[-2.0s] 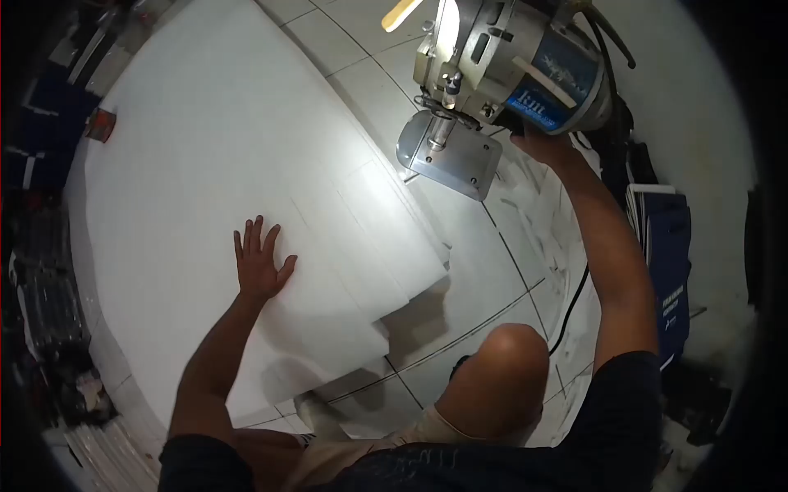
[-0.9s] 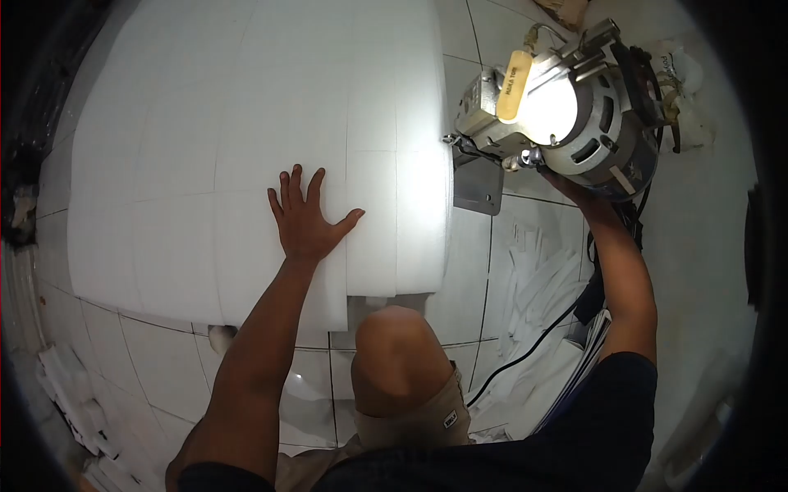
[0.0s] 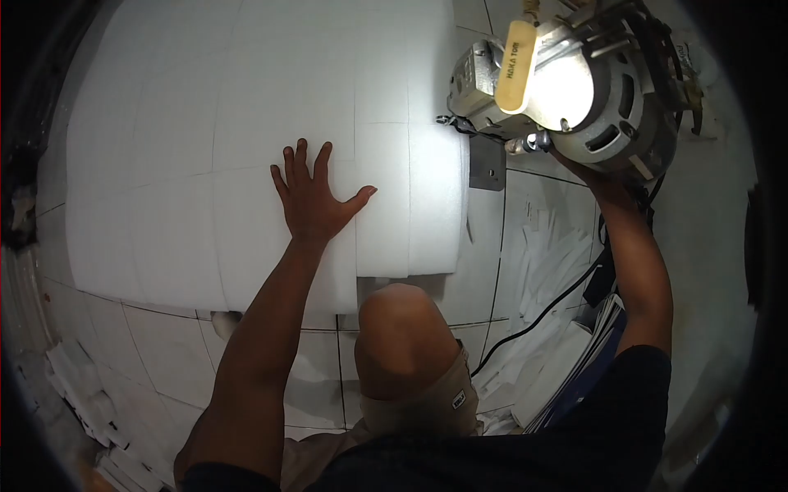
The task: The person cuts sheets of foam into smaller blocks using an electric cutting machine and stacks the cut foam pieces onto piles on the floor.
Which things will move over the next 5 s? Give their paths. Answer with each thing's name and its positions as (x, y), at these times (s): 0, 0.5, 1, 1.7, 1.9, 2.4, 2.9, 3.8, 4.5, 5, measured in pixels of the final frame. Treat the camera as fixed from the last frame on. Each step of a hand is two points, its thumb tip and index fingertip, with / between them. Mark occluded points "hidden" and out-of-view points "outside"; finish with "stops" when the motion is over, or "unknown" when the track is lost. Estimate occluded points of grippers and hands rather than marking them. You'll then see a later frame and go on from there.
electric cutting machine: (573, 98) (571, 89) (574, 97) (560, 117) (560, 117) (560, 117) (560, 117) (551, 104) (555, 106) (567, 104)
bunch of thin white foam strips: (464, 203) (464, 203) (464, 203) (486, 189) (525, 209) (506, 247) stops
left hand: (370, 187)/(327, 140) (382, 170)/(346, 122) (377, 173)/(342, 126) unknown
right hand: (554, 135)/(558, 106) (550, 128)/(555, 100) (541, 138)/(558, 123) (462, 227)/(502, 206) (479, 227)/(521, 215) (484, 223)/(501, 215) (436, 231)/(432, 225) (538, 167)/(548, 144) (544, 144)/(530, 131) (542, 151)/(544, 118)

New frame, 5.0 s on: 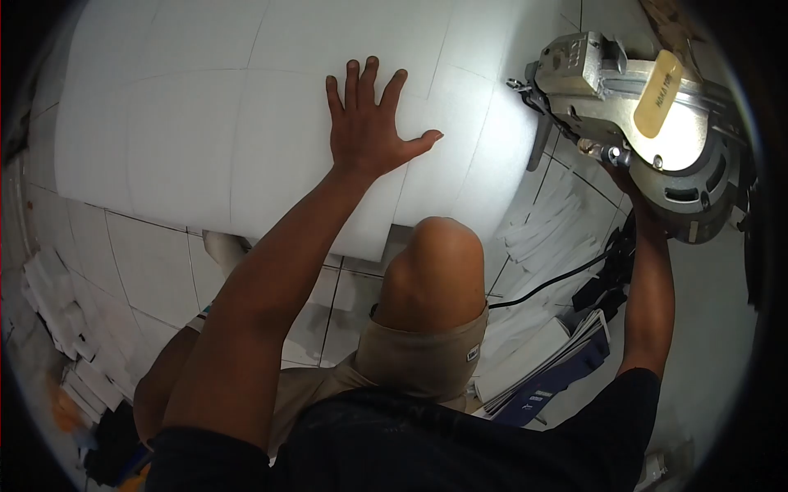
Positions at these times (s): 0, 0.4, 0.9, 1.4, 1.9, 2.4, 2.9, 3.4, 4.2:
electric cutting machine: (646, 129) (646, 124) (636, 112) (628, 101) (626, 98) (625, 96) (637, 91) (635, 99) (638, 93)
left hand: (431, 133)/(403, 72) (435, 135)/(405, 74) (439, 137)/(410, 77) (443, 140)/(413, 78) (448, 142)/(418, 78) (455, 145)/(424, 81) (440, 153)/(410, 80) (446, 158)/(416, 86) unknown
right hand: (600, 152)/(616, 125) (601, 150)/(614, 126) (595, 147)/(608, 120) (593, 138)/(603, 129) (582, 130)/(589, 126) (588, 126)/(587, 124) (583, 133)/(593, 109) (593, 134)/(602, 128) (592, 133)/(593, 115)

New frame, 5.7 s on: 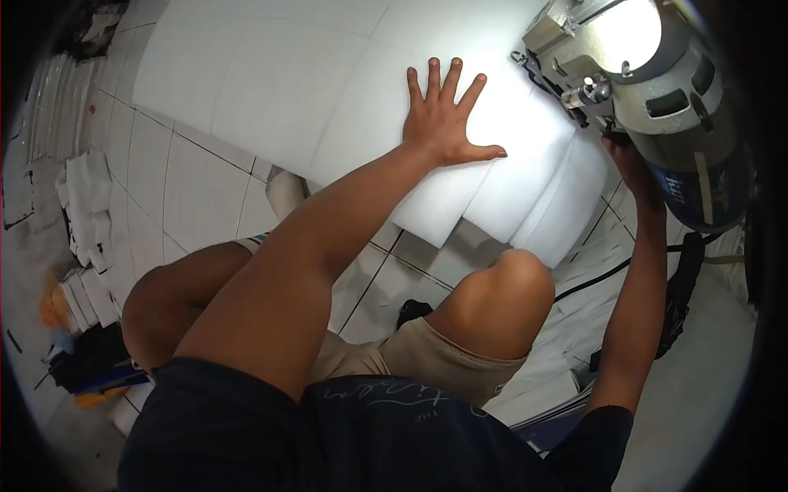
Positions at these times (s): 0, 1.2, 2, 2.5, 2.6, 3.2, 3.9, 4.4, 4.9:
electric cutting machine: (646, 86) (654, 99) (587, 120) stops
white foam block: (560, 199) (560, 199) (565, 217) (560, 215) (561, 217) (577, 352) outside (349, 454) (364, 468)
right hand: (612, 135)/(620, 132) (612, 143)/(637, 134) (560, 225)/(545, 209) (552, 223)/(528, 207) (553, 224)/(530, 207) (533, 370)/(556, 331) outside (345, 462)/(344, 451) (360, 478)/(361, 469)

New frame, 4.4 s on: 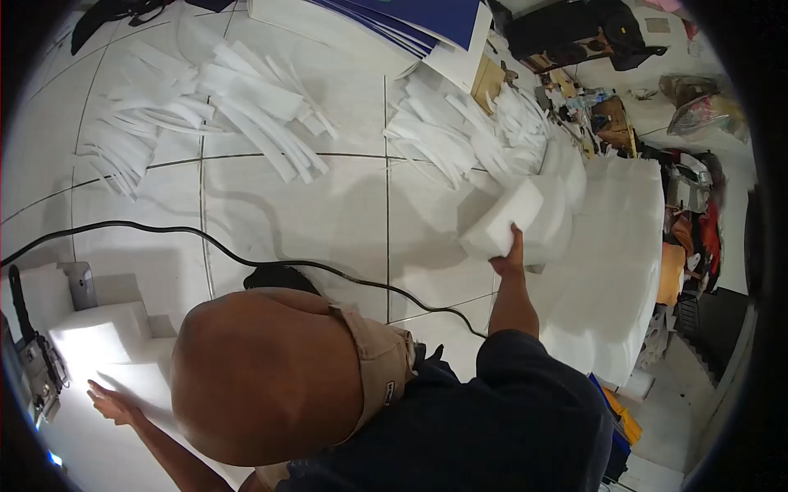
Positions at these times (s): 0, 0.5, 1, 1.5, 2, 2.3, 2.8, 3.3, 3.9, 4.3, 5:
white foam block: (502, 219) (517, 188) (515, 190) (520, 189) (512, 207) stops
white foam block: (103, 336) (103, 336) (103, 336) (103, 336) (103, 336) (103, 336) (88, 330) (88, 329) (81, 342) (76, 355) (76, 355)
left hand: (90, 381)/(87, 392) (91, 381)/(89, 394) (93, 384)/(90, 394) (95, 384)/(92, 395) (102, 385)/(92, 389) (97, 385)/(91, 393) (94, 389)/(89, 397) (93, 389)/(89, 399) (97, 363)/(73, 372) (104, 357)/(79, 361) (105, 354)/(78, 358)
right hand: (514, 224)/(503, 221) (535, 193)/(522, 188) (529, 204)/(538, 212) (483, 213)/(490, 199) (478, 191)/(489, 175) (251, 190)/(238, 166) (93, 339)/(105, 306) (99, 331)/(111, 319) (100, 347)/(93, 317) unknown

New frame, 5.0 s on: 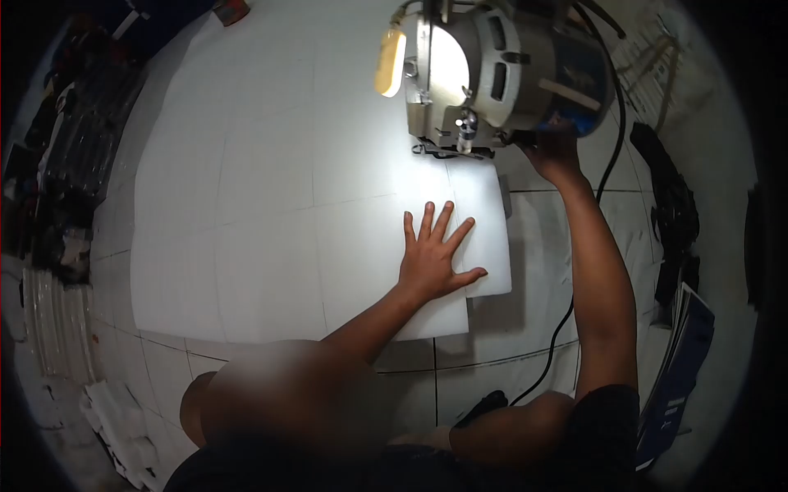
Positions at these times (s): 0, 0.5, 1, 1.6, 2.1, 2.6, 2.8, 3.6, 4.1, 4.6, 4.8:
electric cutting machine: (499, 76) (485, 94) stops
white foam block: (480, 225) (482, 229) (486, 231) (488, 242) (553, 312) outside outside outside outside stops
left hand: (483, 276)/(472, 223) (473, 258)/(470, 222) (466, 250)/(470, 221) (479, 273)/(463, 227) (450, 250)/(446, 222) (456, 227)/(446, 207) (476, 242)/(470, 223) (455, 230)/(454, 216) (448, 229)/(446, 216) stops
right hand: (518, 139)/(531, 119) (496, 246)/(491, 245) (492, 257)/(473, 252) (494, 278)/(478, 264) (546, 350)/(541, 301) outside outside outside outside outside outside

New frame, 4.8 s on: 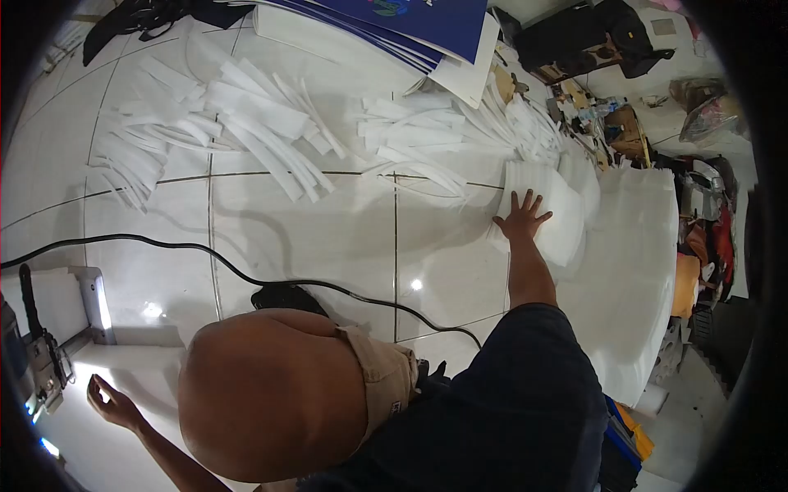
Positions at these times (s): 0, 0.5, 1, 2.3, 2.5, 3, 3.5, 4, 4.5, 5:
left hand: (95, 379)/(92, 377) (94, 378)/(91, 377) (92, 398)/(91, 399) (156, 443)/(143, 447) (167, 454)/(147, 451) (175, 457)/(150, 453) (179, 460)/(159, 460) (144, 456)/(131, 464) unknown
right hand: (495, 219)/(517, 192) (493, 217)/(507, 191) (350, 127)/(351, 108) (53, 293)/(43, 286) (56, 300)/(49, 290) (59, 306)/(56, 294) (57, 314)/(51, 300) (52, 296)/(43, 297) (43, 291)/(33, 304) (40, 297)/(33, 316)

